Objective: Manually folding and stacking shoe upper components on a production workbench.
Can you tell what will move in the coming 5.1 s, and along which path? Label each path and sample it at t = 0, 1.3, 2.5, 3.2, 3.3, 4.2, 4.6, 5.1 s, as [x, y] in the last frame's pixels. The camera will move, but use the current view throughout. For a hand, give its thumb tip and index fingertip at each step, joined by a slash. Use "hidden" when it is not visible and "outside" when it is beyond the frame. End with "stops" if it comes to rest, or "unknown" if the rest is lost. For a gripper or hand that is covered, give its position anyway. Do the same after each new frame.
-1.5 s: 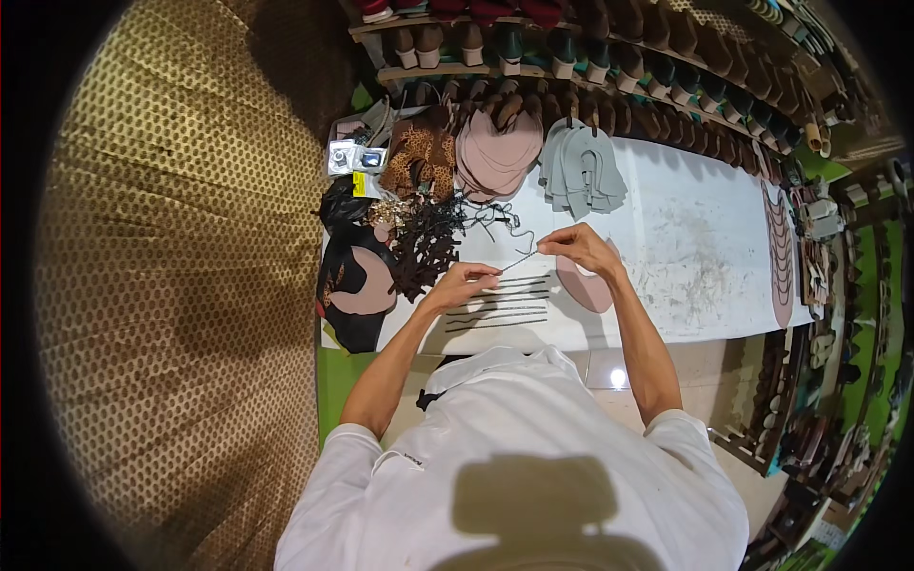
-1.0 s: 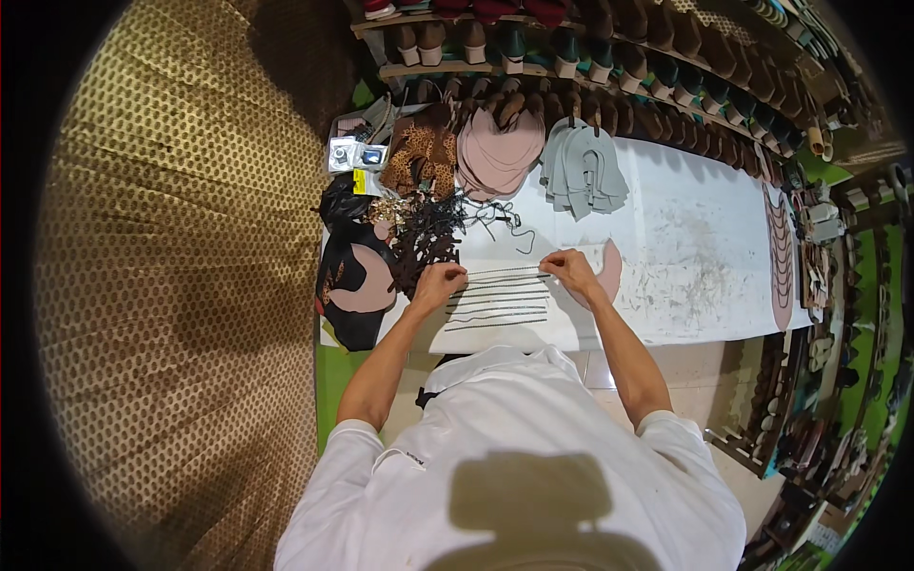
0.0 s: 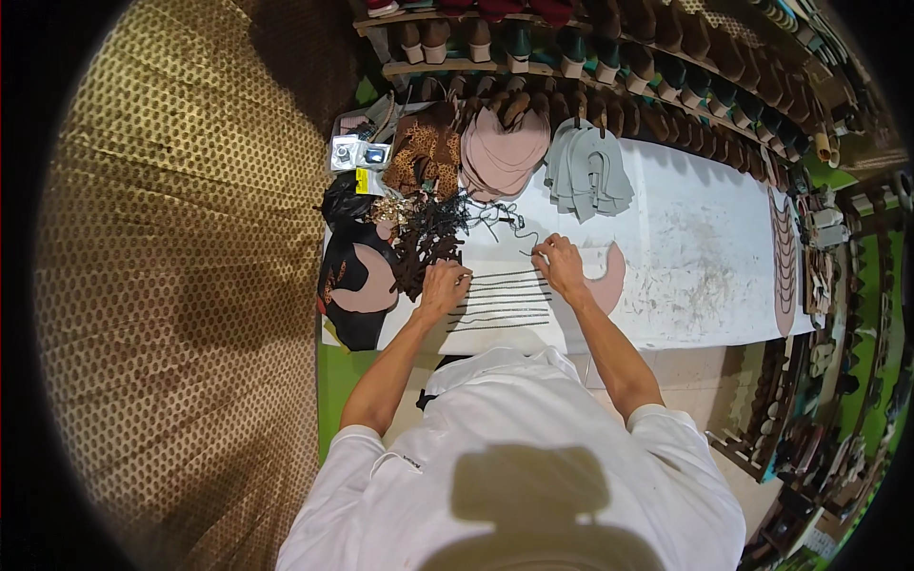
thin black strip: [531, 236] [506, 230] [507, 262] stops
thin black strip: [507, 216] [507, 216] [507, 216] [507, 216] [507, 216] [508, 213] [517, 169] [515, 204]
left hand: [468, 279]/[468, 275] [477, 229]/[472, 227] [473, 266]/[470, 263] [464, 274]/[463, 273] [463, 274]/[461, 273] [482, 244]/[481, 229] [512, 177]/[516, 166] [485, 203]/[486, 205]
right hand: [538, 258]/[537, 253] [535, 232]/[534, 232] [542, 261]/[541, 262] [541, 267]/[544, 264] [540, 267]/[543, 264] [517, 220]/[520, 214] [522, 171]/[519, 173] [549, 202]/[544, 204]

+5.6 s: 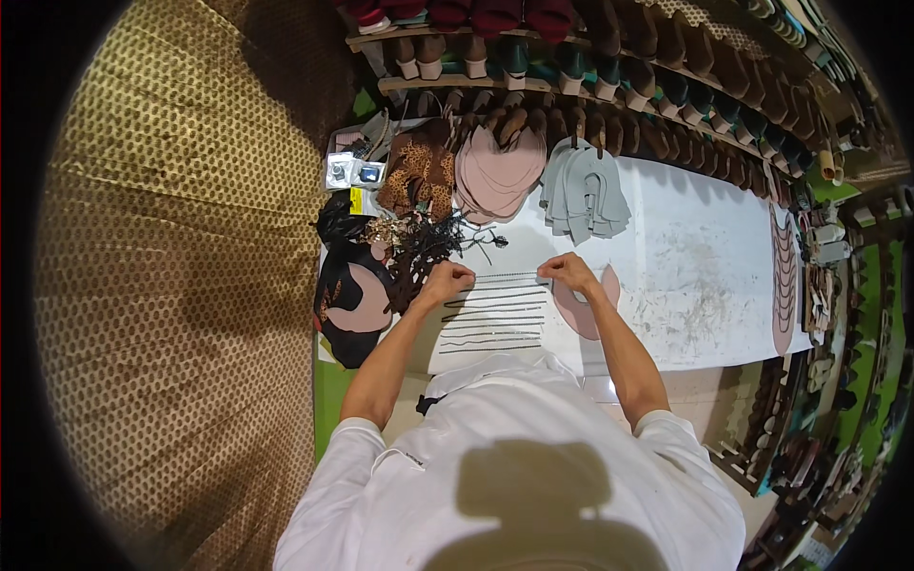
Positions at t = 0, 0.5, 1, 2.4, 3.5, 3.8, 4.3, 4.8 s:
thin black strip: [490, 348] [490, 348] [490, 348] [507, 347] [583, 346] [606, 333] [609, 335] [602, 330]
left hand: [473, 280]/[474, 276] [470, 287]/[467, 285] [468, 281]/[465, 274] [472, 318]/[474, 308] [549, 348]/[547, 343] [564, 327]/[563, 322] [572, 321]/[569, 316] [551, 304]/[553, 301]
right hand: [539, 273]/[540, 273] [536, 280]/[541, 278] [558, 281]/[554, 279] [546, 342]/[547, 337] [617, 347]/[620, 348] [642, 344]/[643, 344] [647, 349]/[646, 350] [636, 331]/[637, 326]

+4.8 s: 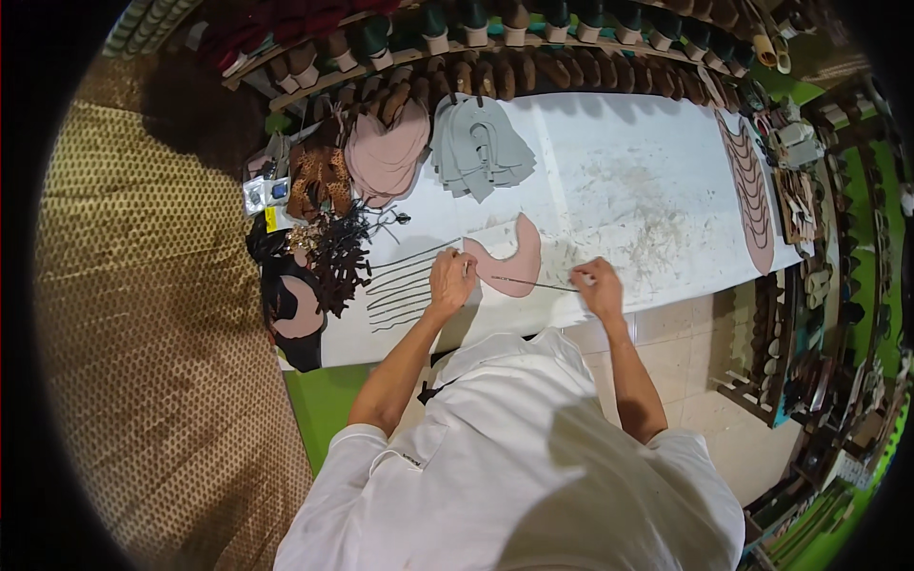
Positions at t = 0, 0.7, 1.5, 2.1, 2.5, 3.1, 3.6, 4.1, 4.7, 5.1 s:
thin black strip: [533, 283] [537, 279] [514, 263] stops
left hand: [473, 267]/[474, 263] [462, 276]/[470, 252] [462, 278]/[472, 252] [463, 268]/[470, 244] [462, 267]/[469, 242] [464, 266]/[469, 245] [464, 262]/[474, 243] [466, 264]/[478, 248] stops
right hand: [574, 275]/[576, 271] [500, 271]/[502, 266] [477, 243]/[478, 239] [476, 243]/[479, 241] [490, 252]/[494, 247] [493, 249]/[498, 248] [491, 251]/[496, 251] [490, 252]/[495, 250] [488, 256]/[496, 254] [497, 257]/[502, 256]

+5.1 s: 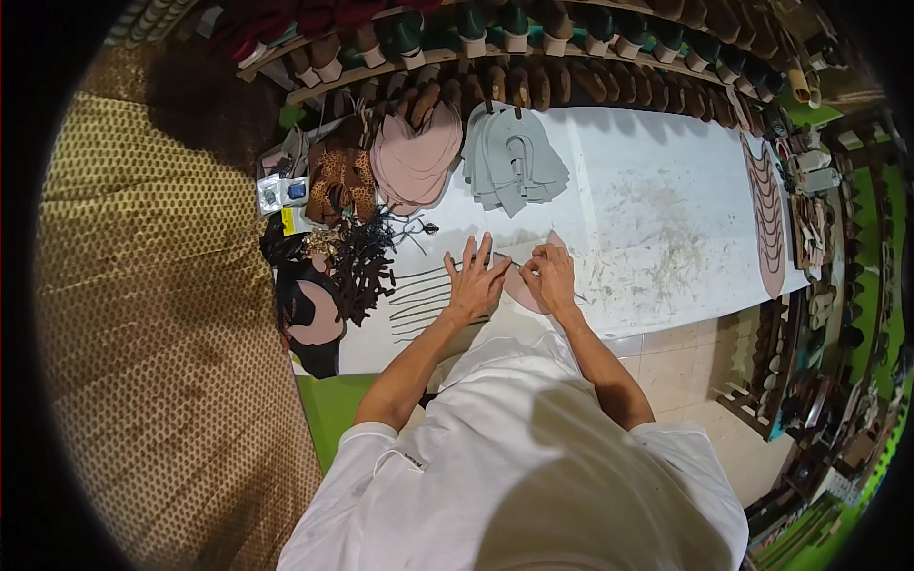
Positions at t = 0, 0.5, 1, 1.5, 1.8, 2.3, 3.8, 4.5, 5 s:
left hand: [501, 280]/[509, 262] [501, 279]/[510, 261] [505, 283]/[514, 267] [508, 289]/[514, 266] [508, 289]/[515, 266] [508, 289]/[515, 265] [509, 294]/[521, 274] stops

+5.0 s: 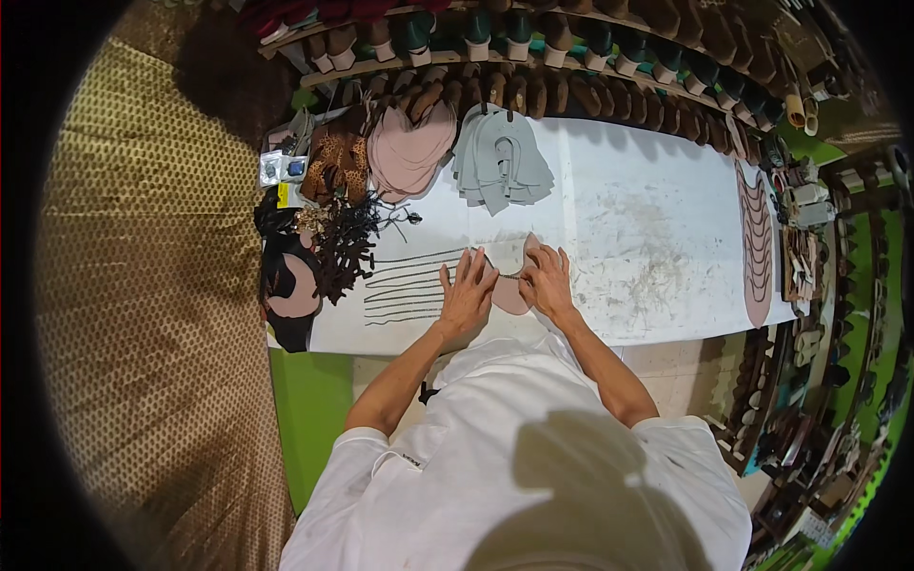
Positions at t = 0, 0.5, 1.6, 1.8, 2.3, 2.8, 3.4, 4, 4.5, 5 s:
left hand: [488, 294]/[499, 270] [489, 298]/[502, 277] [502, 298]/[508, 274] [503, 299]/[507, 276] [499, 298]/[505, 276] [501, 303]/[509, 274] [502, 304]/[509, 275] [508, 295]/[511, 272] [513, 295]/[517, 272] [515, 292]/[518, 270]
right hand: [523, 284]/[526, 279] [524, 280]/[526, 276] [540, 291]/[544, 284] [549, 274]/[555, 272] [546, 271]/[551, 263] [540, 275]/[536, 265] [538, 269]/[540, 265] [536, 266]/[536, 264] [537, 263]/[534, 260] [535, 260]/[532, 257]

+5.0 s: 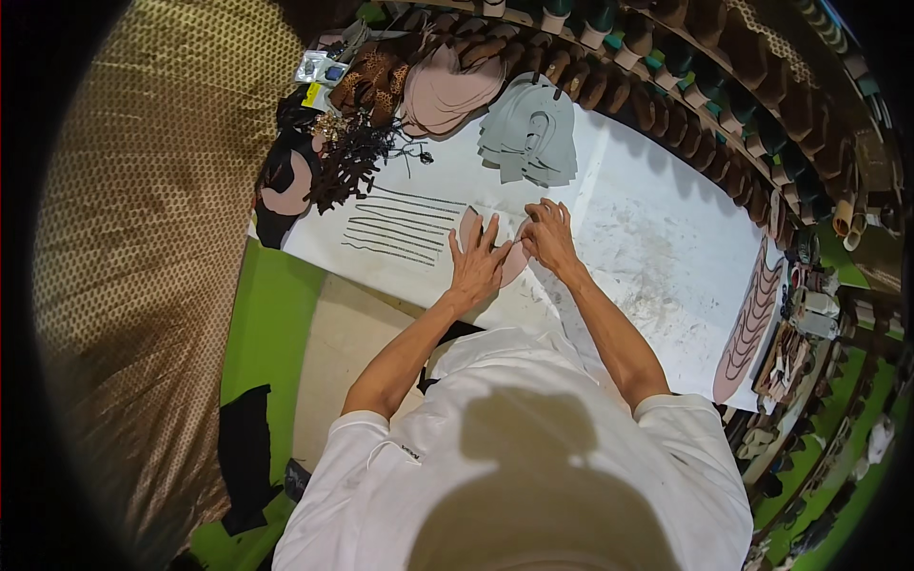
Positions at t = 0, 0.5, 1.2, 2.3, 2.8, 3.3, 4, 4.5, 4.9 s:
left hand: [496, 265]/[508, 245] [502, 264]/[510, 247] [502, 265]/[510, 250] [505, 264]/[517, 241] [505, 266]/[518, 240] [506, 265]/[519, 241] [509, 262]/[518, 237] [510, 255]/[518, 237] [511, 252]/[518, 237]
right hand: [528, 242]/[526, 238] [526, 238]/[523, 235] [526, 237]/[521, 234] [526, 238]/[526, 231] [524, 232]/[524, 229] [524, 232]/[525, 228] [533, 229]/[533, 221] [535, 222]/[536, 215] [532, 218]/[537, 214]

